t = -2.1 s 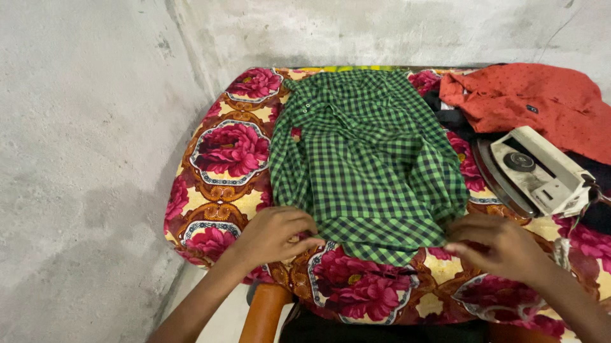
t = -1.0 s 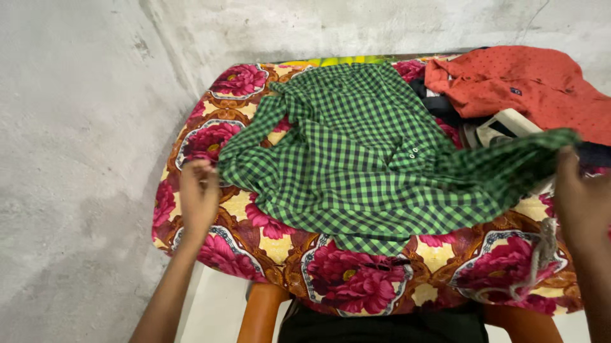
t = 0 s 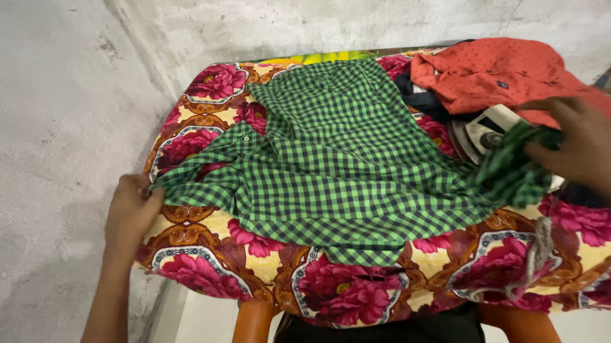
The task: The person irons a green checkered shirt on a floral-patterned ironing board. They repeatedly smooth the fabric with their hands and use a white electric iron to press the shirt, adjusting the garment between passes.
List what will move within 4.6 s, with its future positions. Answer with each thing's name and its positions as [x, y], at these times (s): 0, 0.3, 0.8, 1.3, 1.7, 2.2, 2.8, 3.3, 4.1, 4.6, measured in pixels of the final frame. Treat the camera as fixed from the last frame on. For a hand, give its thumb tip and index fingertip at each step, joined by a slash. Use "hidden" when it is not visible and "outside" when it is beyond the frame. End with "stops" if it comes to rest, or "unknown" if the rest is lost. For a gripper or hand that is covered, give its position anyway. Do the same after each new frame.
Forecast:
green checkered shirt: [339, 167] [340, 170] [336, 172] [333, 163] [333, 156] [335, 158] [333, 153] [333, 158] [328, 161] [340, 159]
left hand: [157, 184]/[143, 179] [250, 128]/[244, 128] [262, 93]/[253, 93] [254, 73]/[247, 67] [245, 75]/[238, 68] [251, 81]/[247, 72] [258, 78]/[252, 69] [268, 90]/[262, 79] [245, 188]/[242, 164] [313, 246]/[318, 219]
right hand: [532, 146]/[533, 109] [425, 155]/[417, 147] [365, 91]/[373, 79] [388, 67]/[390, 72] [386, 63]/[390, 62] [391, 67]/[389, 66] [356, 95]/[354, 81] [358, 92]/[356, 77] [494, 171]/[481, 155] [560, 136]/[567, 112]

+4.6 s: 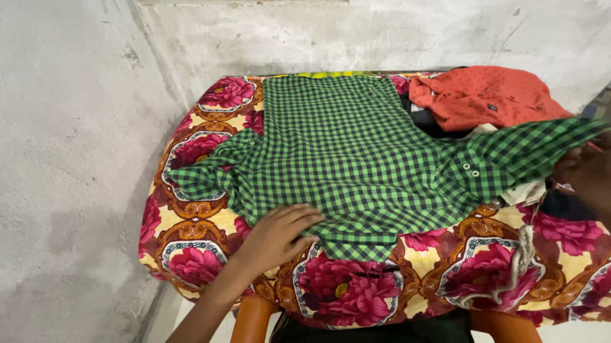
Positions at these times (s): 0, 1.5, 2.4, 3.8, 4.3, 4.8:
green checkered shirt: [342, 167] [359, 151] [358, 145] [358, 145] [350, 157] [335, 160]
white electric iron: [511, 186] [508, 166] [593, 210] outside [598, 163] [598, 163]
left hand: [317, 242]/[322, 218] [499, 179]/[497, 144] [476, 181]/[469, 149] [473, 178]/[468, 155] [465, 167]/[461, 150] [406, 170]/[403, 154]
right hand: [544, 149]/[550, 127] [522, 183]/[549, 152] outside outside [525, 159]/[533, 141] [436, 160]/[433, 146]

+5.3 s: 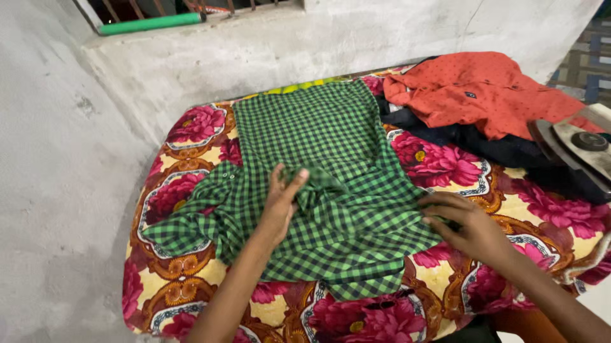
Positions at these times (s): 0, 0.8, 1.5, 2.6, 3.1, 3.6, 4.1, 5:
green checkered shirt: [310, 186] [318, 190] [314, 187] [322, 197] [309, 192] stops
white electric iron: [584, 148] hidden hidden hidden [592, 143] [600, 158] [379, 225] [384, 219]
left hand: [306, 175]/[289, 164] [193, 204]/[194, 192] [200, 230]/[189, 215] [242, 285]/[234, 264] [405, 266]/[395, 227] [403, 265]/[390, 230] [334, 242]/[329, 217] [326, 251]/[310, 223]
right hand: [425, 227]/[420, 215] [437, 225]/[437, 218] [458, 205]/[456, 202] [431, 263]/[426, 235] outside outside [408, 230]/[416, 213] [404, 227]/[413, 216]

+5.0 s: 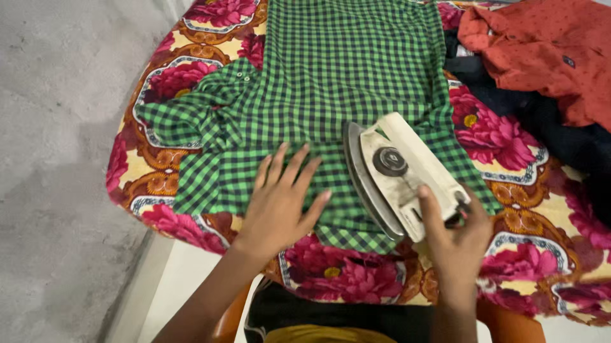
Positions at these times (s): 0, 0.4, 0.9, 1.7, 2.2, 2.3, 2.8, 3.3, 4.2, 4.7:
white electric iron: [401, 176] [481, 163] [373, 181] [424, 180] [284, 203] [292, 201] [483, 172] [351, 194] [306, 199] [350, 190]
left hand: [326, 190]/[318, 155] [283, 203]/[272, 163] [236, 214]/[220, 176] [236, 212]/[222, 175] [241, 214]/[223, 178] [237, 213]/[223, 178] [234, 209]/[219, 175] [276, 225]/[268, 181] [214, 206]/[205, 174] [218, 204]/[211, 176]
right hand: [422, 193]/[436, 183] [496, 186]/[512, 183] [392, 207]/[421, 187] [448, 193]/[466, 183] [300, 224]/[315, 207] [312, 223]/[325, 205] [502, 185]/[513, 182] [375, 220]/[399, 198] [326, 222]/[339, 202] [369, 210]/[384, 195]

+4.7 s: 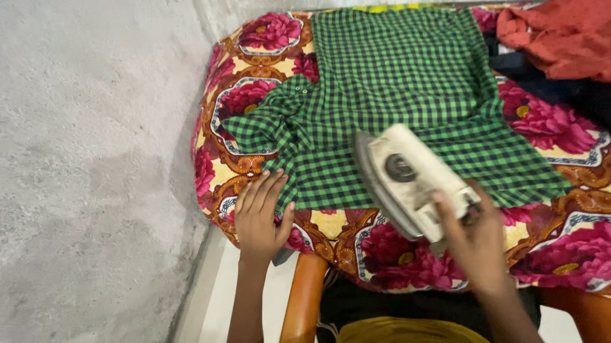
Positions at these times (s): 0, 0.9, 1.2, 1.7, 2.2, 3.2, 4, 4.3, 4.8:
white electric iron: [412, 181] [496, 157] [535, 148] [425, 177] [547, 137] [512, 156] [347, 187] [371, 200] [398, 176]
left hand: [290, 202]/[284, 177] [400, 192]/[387, 157] [399, 192]/[386, 157] [385, 179]/[366, 149] [380, 174]/[368, 150] [384, 176]/[371, 158] [282, 187]/[275, 163] [280, 187]/[274, 163] [338, 184]/[337, 154]
right hand: [436, 197]/[446, 184] [522, 168]/[529, 165] [562, 148]/[570, 149] [448, 190]/[458, 182] [570, 142]/[578, 142] [540, 158]/[549, 148] [369, 203]/[379, 188] [410, 206]/[413, 195] [420, 186]/[428, 178]

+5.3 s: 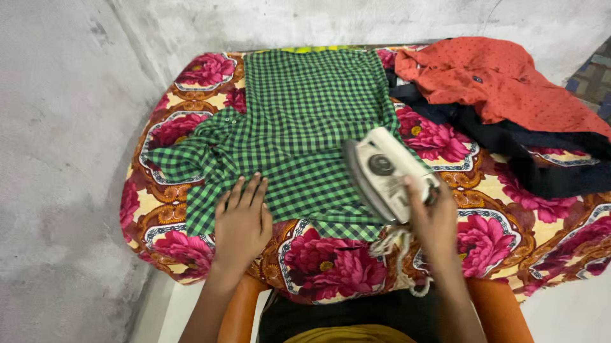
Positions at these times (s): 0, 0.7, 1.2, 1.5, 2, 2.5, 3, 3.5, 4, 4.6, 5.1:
white electric iron: [390, 175] [429, 164] [428, 168] [412, 168] [440, 175] [407, 160] [383, 177] [405, 165] [351, 179] [352, 177] [285, 201]
left hand: [264, 206]/[263, 180] [358, 192]/[352, 166] [352, 182]/[341, 153] [347, 182]/[340, 164] [334, 167]/[335, 151] [339, 169]/[313, 145] [321, 184]/[310, 168] [318, 196]/[307, 174] [274, 187]/[275, 171] [248, 201]/[244, 182] [222, 191]/[222, 181]
right hand: [407, 182]/[416, 181] [450, 173]/[457, 169] [450, 175]/[460, 169] [431, 175]/[438, 172] [464, 178]/[474, 175] [424, 166]/[435, 160] [403, 191]/[418, 183] [420, 171]/[429, 169] [373, 188]/[386, 178] [370, 185]/[379, 180] [303, 206]/[312, 194]

